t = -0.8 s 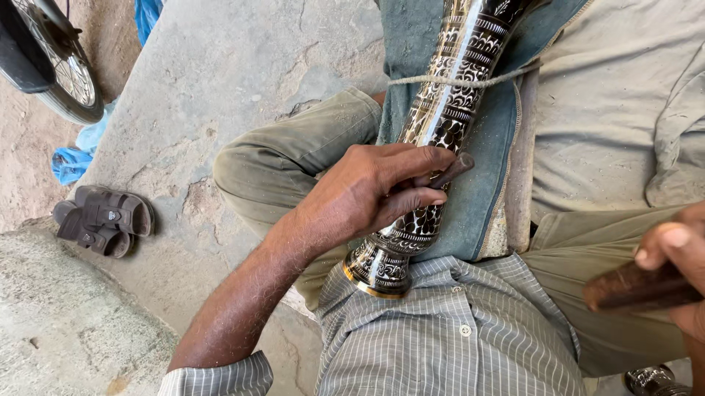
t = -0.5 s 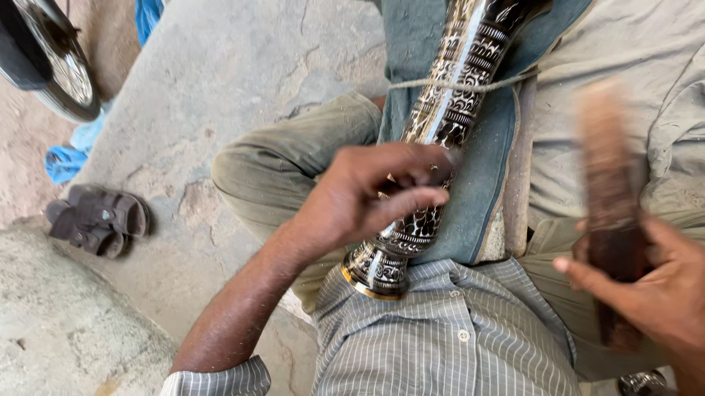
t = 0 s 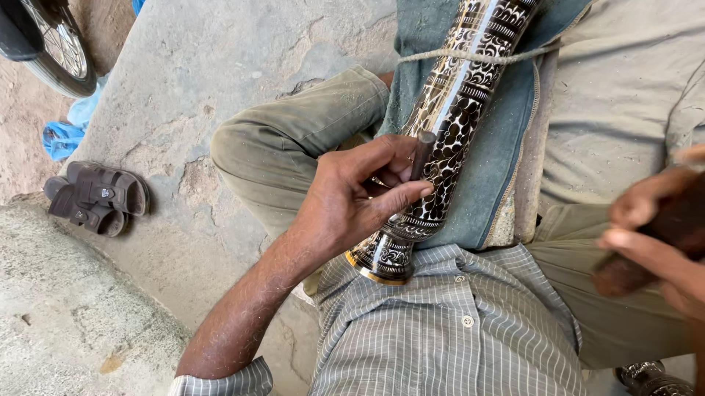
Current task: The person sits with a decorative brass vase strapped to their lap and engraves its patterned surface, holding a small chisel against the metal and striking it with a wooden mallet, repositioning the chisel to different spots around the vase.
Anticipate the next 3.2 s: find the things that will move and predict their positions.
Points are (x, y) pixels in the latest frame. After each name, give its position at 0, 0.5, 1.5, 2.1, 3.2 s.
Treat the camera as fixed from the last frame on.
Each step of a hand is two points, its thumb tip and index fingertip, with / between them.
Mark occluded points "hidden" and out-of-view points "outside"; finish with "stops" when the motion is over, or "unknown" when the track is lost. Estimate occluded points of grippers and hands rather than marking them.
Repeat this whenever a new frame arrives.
dark wooden mallet: (655, 240) (629, 76) (624, 50) (646, 45) hidden
right hand: (614, 238)/(630, 202) (629, 155)/(620, 125) (645, 128)/(642, 109) (640, 121)/(630, 83) unknown

